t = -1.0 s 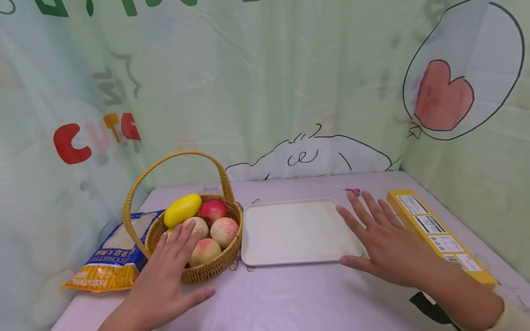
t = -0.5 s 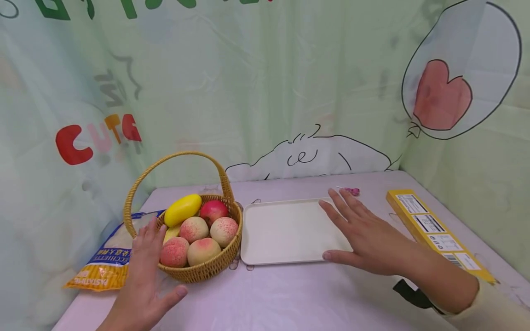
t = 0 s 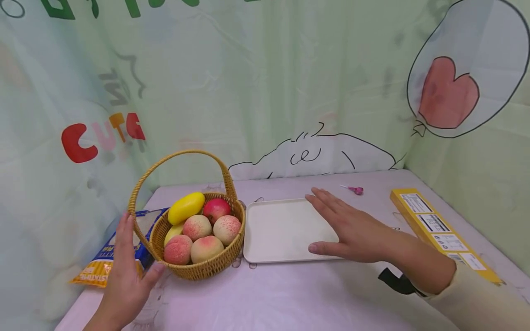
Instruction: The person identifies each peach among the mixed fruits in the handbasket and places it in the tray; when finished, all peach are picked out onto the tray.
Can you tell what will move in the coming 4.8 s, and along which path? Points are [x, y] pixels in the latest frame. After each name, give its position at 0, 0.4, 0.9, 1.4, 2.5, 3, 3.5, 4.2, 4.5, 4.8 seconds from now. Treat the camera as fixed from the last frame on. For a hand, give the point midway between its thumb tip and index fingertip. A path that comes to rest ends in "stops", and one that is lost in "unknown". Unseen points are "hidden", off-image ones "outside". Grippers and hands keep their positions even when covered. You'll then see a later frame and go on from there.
left hand: [164, 235] [142, 218] [152, 215] [151, 219] [150, 226] stops
right hand: [320, 220] [300, 215] [272, 219] [251, 218] [233, 229] [234, 231] [240, 232] [237, 232] [239, 227] [234, 225]

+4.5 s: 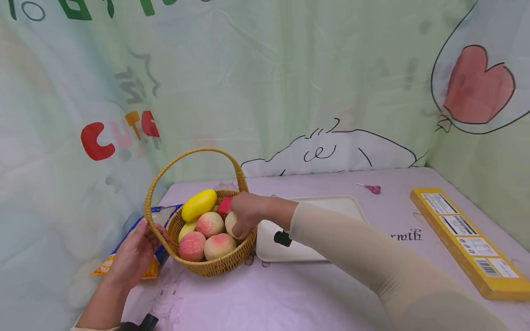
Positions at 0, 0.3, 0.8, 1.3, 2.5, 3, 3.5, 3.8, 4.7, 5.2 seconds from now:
pale pink peach: [235, 225] [235, 222] [235, 220] [243, 211] [264, 192] [268, 201] [266, 201] [267, 203] [259, 206] [259, 206]
right hand: [252, 226] [247, 223] [244, 219] [251, 209] [275, 192] [279, 201] [277, 201] [278, 193] [255, 196] [240, 208]

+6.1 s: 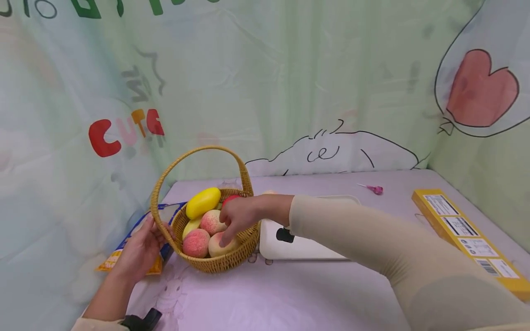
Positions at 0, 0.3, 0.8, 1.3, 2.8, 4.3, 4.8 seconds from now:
yellowish pink peach: [222, 246] [221, 246] [220, 246] [222, 245] [237, 211] [283, 191] [296, 194]
right hand: [238, 236] [231, 243] [232, 249] [237, 244] [247, 207] [292, 188] [305, 192]

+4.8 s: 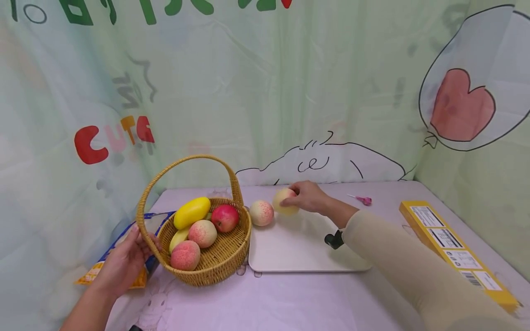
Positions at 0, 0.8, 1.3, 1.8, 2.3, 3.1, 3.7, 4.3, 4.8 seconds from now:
yellowish pink peach: [286, 202] [286, 209] [276, 214] stops
right hand: [296, 200] [298, 207] [293, 192] [275, 193] [257, 197] [235, 208] [225, 217] [221, 223] [214, 223]

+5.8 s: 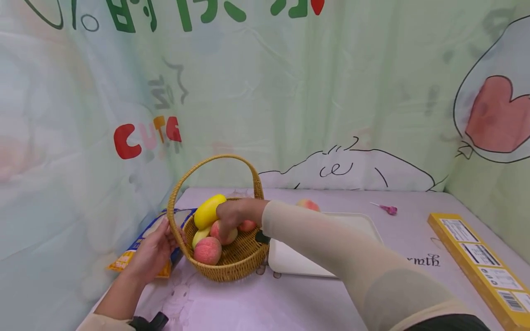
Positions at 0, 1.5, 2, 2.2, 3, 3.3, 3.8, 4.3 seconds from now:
pink and cream peach: [224, 232] [225, 226] [230, 221] [232, 218] [246, 207] [256, 203] [269, 204] [280, 209]
right hand: [235, 234] [234, 228] [238, 220] [240, 217] [253, 207] [263, 203] [276, 203] [288, 209]

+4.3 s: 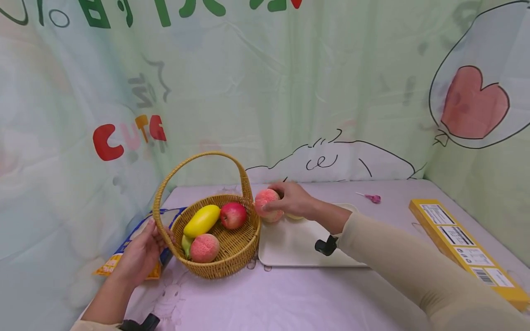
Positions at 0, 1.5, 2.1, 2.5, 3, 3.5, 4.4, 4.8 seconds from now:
pink and cream peach: [267, 204] [273, 230] stops
right hand: [275, 203] [282, 219] [274, 201] [266, 202] [250, 204] [236, 217] [222, 235] [221, 248]

